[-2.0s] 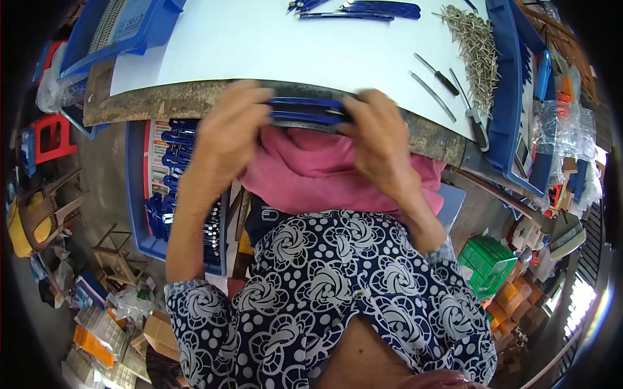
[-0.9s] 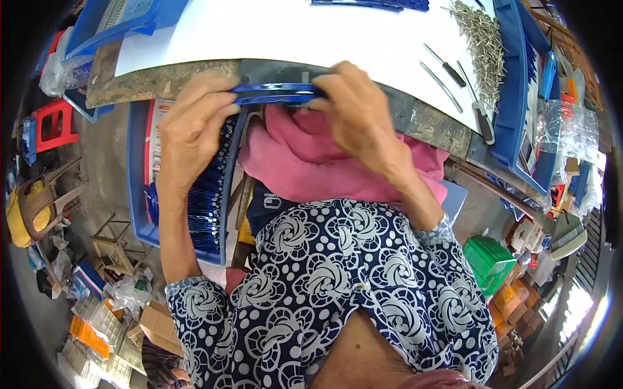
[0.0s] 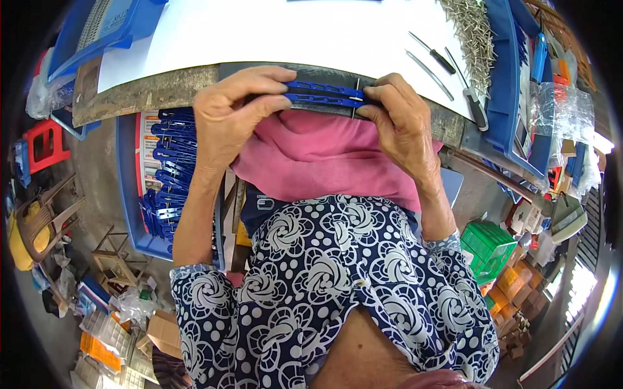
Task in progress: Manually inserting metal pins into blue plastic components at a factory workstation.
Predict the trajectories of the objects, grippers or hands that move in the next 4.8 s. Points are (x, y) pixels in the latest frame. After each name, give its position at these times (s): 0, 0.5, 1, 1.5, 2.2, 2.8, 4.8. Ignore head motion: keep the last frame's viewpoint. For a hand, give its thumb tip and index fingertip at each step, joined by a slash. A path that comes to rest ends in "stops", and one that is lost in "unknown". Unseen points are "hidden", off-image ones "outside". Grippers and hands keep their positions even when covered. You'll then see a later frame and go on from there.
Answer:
blue plastic hinged assembly with cross pin: (322, 94) (328, 95) (297, 91) (286, 96) (346, 76) (374, 52) (152, 154)
left hand: (280, 102)/(282, 86) (318, 108)/(326, 83) (285, 98)/(291, 79) (276, 108)/(280, 88) (348, 97)/(341, 84) (379, 75)/(372, 62) (166, 159)/(165, 145)
right hand: (368, 107)/(373, 92) (367, 106)/(371, 93) (335, 101)/(340, 85) (327, 98)/(326, 82) (379, 60)/(367, 48) (391, 54)/(377, 46) (379, 52)/(370, 40)

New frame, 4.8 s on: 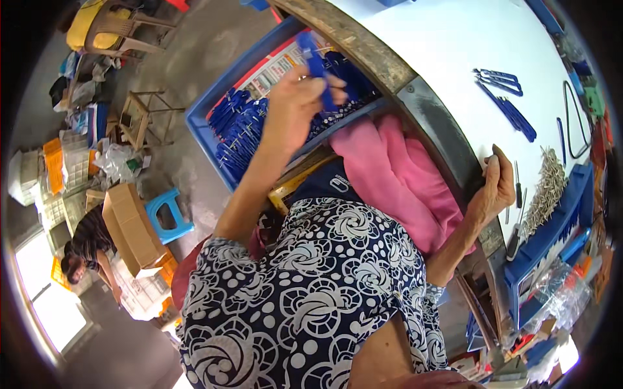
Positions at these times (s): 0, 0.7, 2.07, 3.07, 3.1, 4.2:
blue plastic hinged assembly with cross pin: (316, 70) (228, 105) hidden hidden hidden hidden
blue plastic arm with rounded end: hidden hidden (503, 107) (502, 173) (502, 174) (481, 168)
left hand: (325, 84)/(330, 75) (221, 106)/(217, 96) (486, 96)/(502, 94) (475, 159)/(498, 148) (474, 161)/(497, 150) (488, 164)/(493, 160)
right hand: (495, 157)/(494, 146) (495, 158)/(497, 147) (484, 156)/(486, 146) (512, 177)/(511, 163) (512, 179)/(510, 165) (515, 232)/(518, 226)

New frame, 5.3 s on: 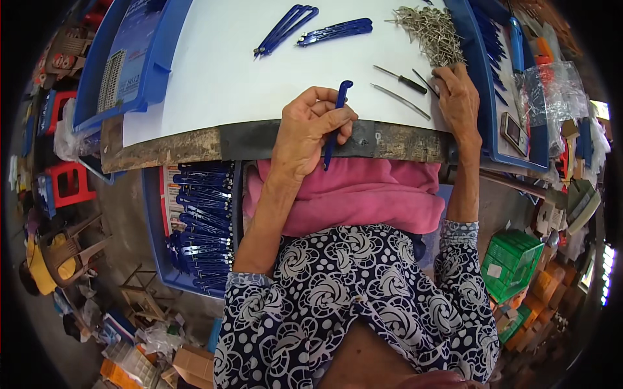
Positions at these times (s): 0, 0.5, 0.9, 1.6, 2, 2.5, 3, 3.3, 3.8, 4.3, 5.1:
small metal pin: hidden (389, 89) (366, 106) (353, 121) (355, 121) (356, 121) (358, 127) (362, 128) stops
left hand: (348, 110)/(343, 99) (341, 105)/(340, 96) (333, 103)/(338, 98) (333, 106)/(348, 110) (337, 105)/(352, 110) (342, 106)/(351, 112) (354, 131)/(356, 120) (356, 131)/(355, 120) (355, 129)/(357, 119) stops
right hand: (441, 81)/(440, 70) (396, 89)/(390, 89) (366, 117)/(357, 105) (360, 129)/(351, 129) (359, 131)/(351, 125) (362, 128)/(353, 127) (365, 135)/(355, 129) (365, 137)/(359, 129) (363, 142)/(361, 131) (369, 136)/(362, 128) (369, 131)/(366, 127)

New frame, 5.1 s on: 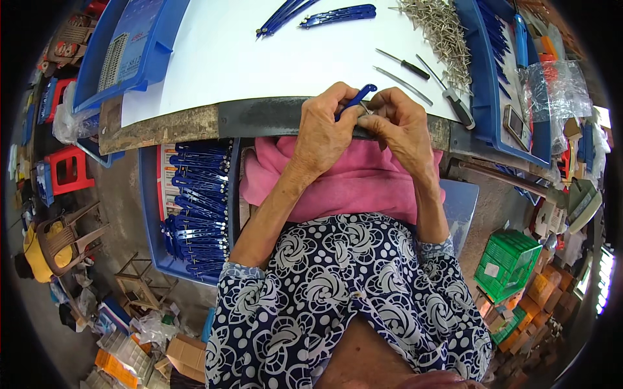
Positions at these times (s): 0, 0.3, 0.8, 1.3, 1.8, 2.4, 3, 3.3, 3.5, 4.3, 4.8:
blue plastic arm with rounded end: (346, 108) (345, 108) (347, 108) (348, 108) (346, 108) (347, 105) (386, 118) (387, 112) (379, 153) (400, 119) (391, 114)
small metal pin: (366, 108) (365, 108) (367, 107) (368, 107) (366, 108) (364, 106) (382, 126) (390, 148) (401, 152) (398, 148) (412, 120)
left hand: (358, 106)/(359, 101) (358, 107)/(359, 102) (359, 108)/(360, 102) (360, 108)/(362, 102) (360, 108)/(360, 103) (357, 108)/(360, 99) (368, 106)/(384, 111) (379, 102)/(395, 91) (389, 107)/(402, 85) (382, 105)/(381, 35) (389, 112)/(385, 53)
right hand: (371, 113)/(368, 109) (370, 116)/(367, 111) (370, 114)/(367, 110) (372, 112)/(369, 107) (370, 118)/(369, 110) (367, 115)/(366, 109) (392, 130)/(387, 120) (389, 156)/(398, 148) (399, 169)/(403, 147) (400, 160)/(404, 138) (408, 133)/(409, 117)

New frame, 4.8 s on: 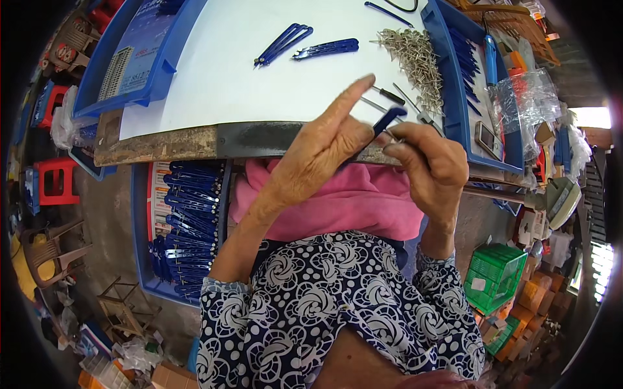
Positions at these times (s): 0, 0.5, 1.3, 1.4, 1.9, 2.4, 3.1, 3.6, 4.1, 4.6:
blue plastic arm with rounded end: (373, 132) (359, 126) (351, 126) (353, 124) (354, 122) (346, 116) stops
small metal pin: (390, 136) (371, 127) (363, 129) (364, 129) (368, 131) (354, 124) stops
left hand: (371, 128)/(367, 82) (365, 132)/(363, 122) (357, 131)/(357, 127) (357, 131)/(356, 130) (364, 127)/(359, 134) (352, 121)/(349, 128) stops
right hand: (387, 148)/(388, 134) (370, 135)/(369, 121) (369, 132)/(365, 122) (369, 137)/(366, 125) (383, 140)/(384, 130) (472, 91)/(471, 89) (462, 92)/(460, 85) (458, 94)/(459, 79) (455, 90)/(458, 85) (459, 95)/(458, 83)

